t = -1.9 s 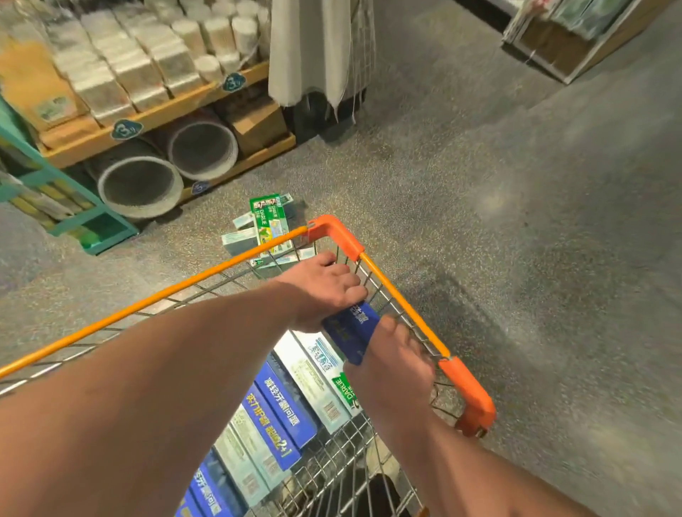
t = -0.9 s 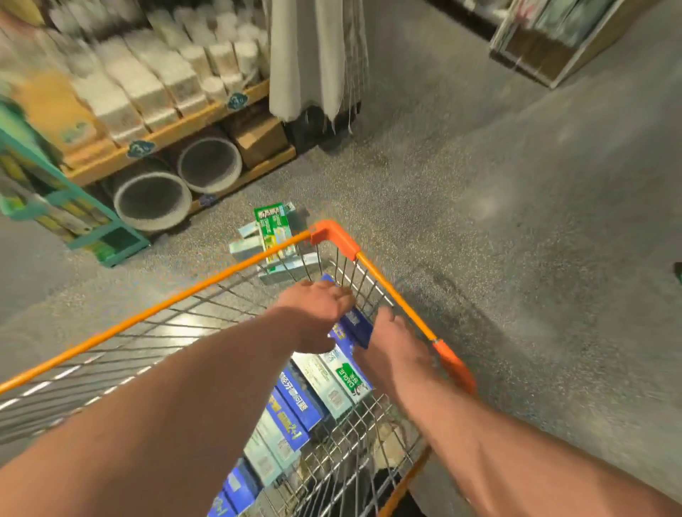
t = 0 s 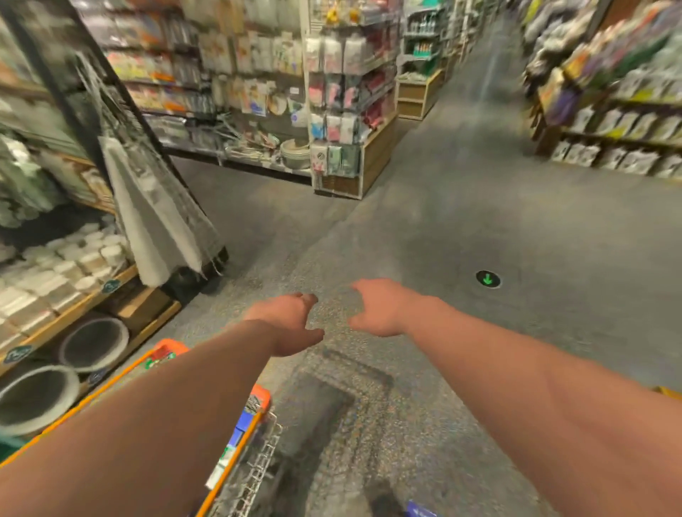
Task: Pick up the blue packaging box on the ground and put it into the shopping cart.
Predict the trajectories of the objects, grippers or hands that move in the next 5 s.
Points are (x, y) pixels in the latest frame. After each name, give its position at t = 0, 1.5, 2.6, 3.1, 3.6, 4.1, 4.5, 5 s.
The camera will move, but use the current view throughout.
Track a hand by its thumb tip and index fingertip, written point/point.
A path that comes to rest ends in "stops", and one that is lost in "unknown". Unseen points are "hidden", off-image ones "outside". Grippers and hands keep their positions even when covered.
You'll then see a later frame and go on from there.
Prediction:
blue and lime toothpaste box bundle: (421, 511) outside (466, 476) (506, 357) (490, 345) (177, 506) outside outside
left hand: (323, 330)/(317, 295) outside/(430, 502) (449, 492)/(457, 457) (480, 377)/(488, 344) (450, 376)/(452, 306) outside/(134, 420) outside outside
right hand: (348, 320)/(356, 295) outside/(455, 510) (471, 498)/(475, 465) (519, 378)/(525, 359) (513, 375)/(498, 308) outside/(203, 396) outside outside

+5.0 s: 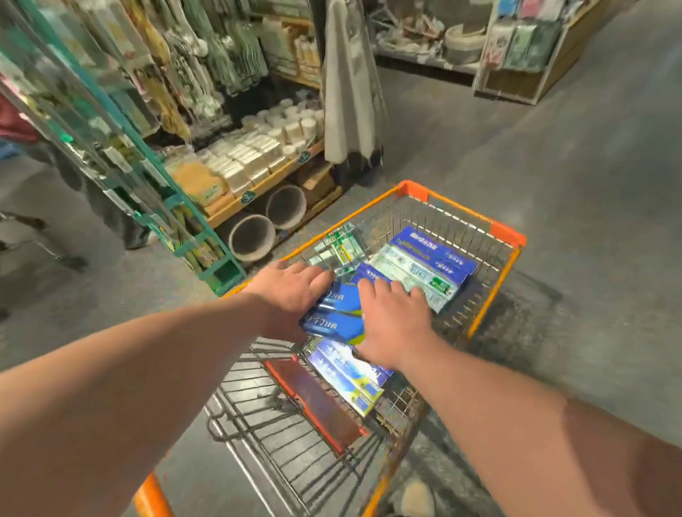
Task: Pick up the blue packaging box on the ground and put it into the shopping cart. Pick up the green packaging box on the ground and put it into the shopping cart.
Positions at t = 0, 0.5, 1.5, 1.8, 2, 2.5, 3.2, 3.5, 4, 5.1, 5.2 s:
blue and lime toothpaste box bundle: (336, 312) (325, 370) (333, 375) (328, 379) (326, 377) (326, 369) stops
left hand: (312, 334)/(330, 274) (305, 377)/(334, 342) (320, 379)/(341, 348) (316, 384)/(334, 361) (310, 384)/(329, 361) (300, 323)/(305, 308) (678, 307)/(645, 209) outside (636, 38)/(609, 19) outside/(403, 3) (407, 8)/(383, 14)
right hand: (355, 337)/(365, 286) (317, 392)/(349, 360) (336, 396)/(356, 372) (346, 395)/(349, 384) (345, 398)/(348, 385) (341, 356)/(363, 330) outside outside outside outside outside

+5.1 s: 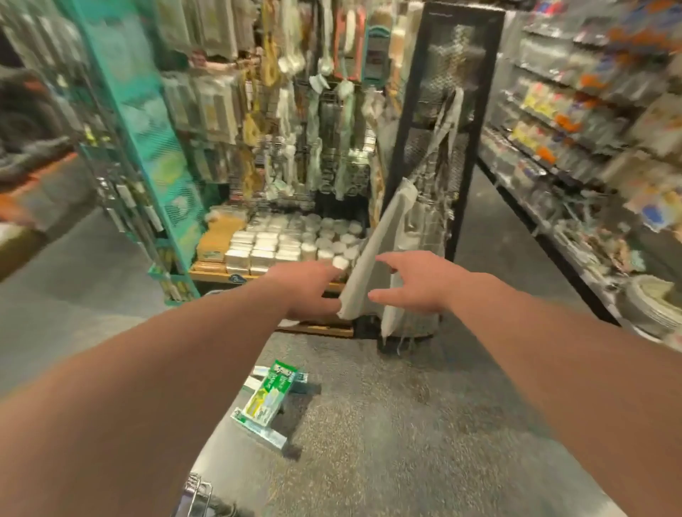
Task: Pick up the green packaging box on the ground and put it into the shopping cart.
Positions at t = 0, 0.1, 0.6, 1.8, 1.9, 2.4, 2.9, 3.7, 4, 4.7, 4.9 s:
green Darlie toothpaste box bundle: (270, 397) (270, 397) (270, 397) (267, 403) (269, 406) (272, 403) (266, 402) (251, 421) (252, 424) (252, 422) (246, 417)
left hand: (343, 302)/(335, 277) (328, 288)/(316, 268) (265, 291)/(240, 283) (259, 408)/(246, 418) (265, 413)/(248, 423) (265, 428)/(252, 427) (259, 432)/(249, 434) (246, 419)/(239, 424) (248, 423)/(241, 427) (252, 413)/(243, 426) (246, 417)/(239, 425)
right hand: (367, 293)/(375, 251) (354, 274)/(357, 237) (273, 267)/(252, 245) (258, 401)/(242, 399) (264, 405)/(245, 403) (263, 406)/(251, 404) (248, 400)/(240, 396) (231, 417)/(238, 403) (228, 427)/(237, 408) (228, 425)/(234, 402) (223, 419)/(230, 396)

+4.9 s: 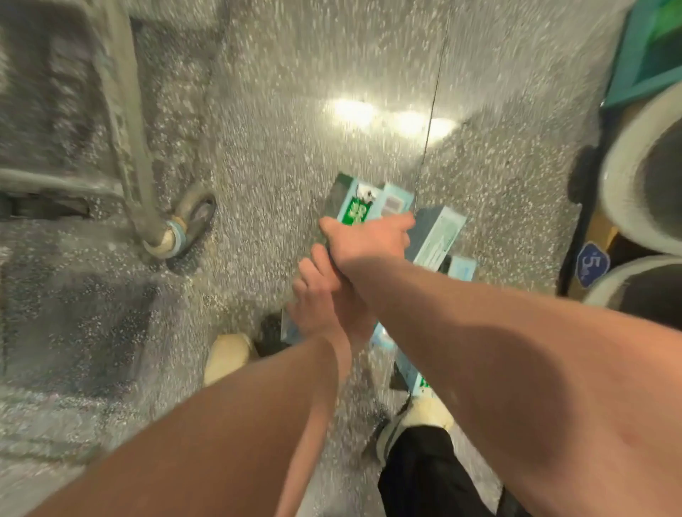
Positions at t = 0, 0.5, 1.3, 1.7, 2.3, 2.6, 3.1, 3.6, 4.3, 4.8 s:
green Darlie toothpaste box bundle: (347, 256) (432, 163) hidden hidden hidden hidden hidden hidden hidden hidden

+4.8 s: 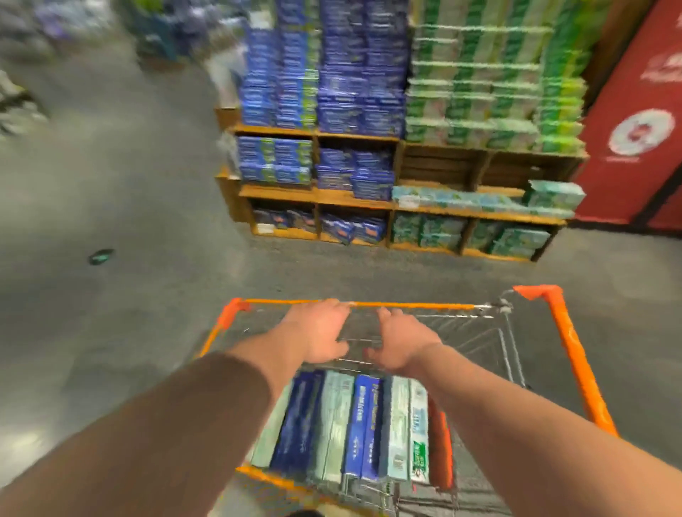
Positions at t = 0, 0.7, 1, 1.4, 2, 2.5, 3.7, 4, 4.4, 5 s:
green Darlie toothpaste box bundle: hidden outside outside outside outside outside outside outside (80, 472) (332, 368)
left hand: (345, 343)/(340, 320) outside outside outside outside outside outside outside outside (354, 439)/(309, 398)
right hand: (362, 351)/(378, 314) outside outside outside outside outside outside outside outside (385, 391)/(328, 355)

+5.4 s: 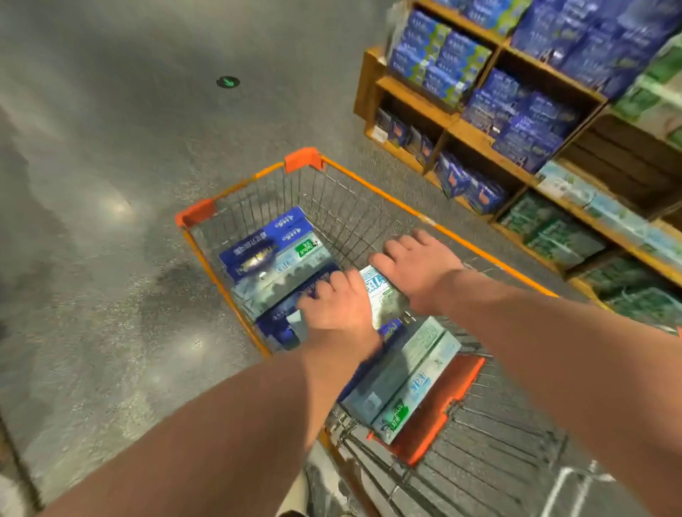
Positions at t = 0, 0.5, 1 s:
green Darlie toothpaste box bundle: (375, 298) (381, 337) (394, 345)
left hand: (370, 323)/(347, 277) (382, 363)/(353, 322) (411, 372)/(363, 325)
right hand: (412, 302)/(374, 253) (407, 328)/(371, 301) (417, 337)/(375, 304)

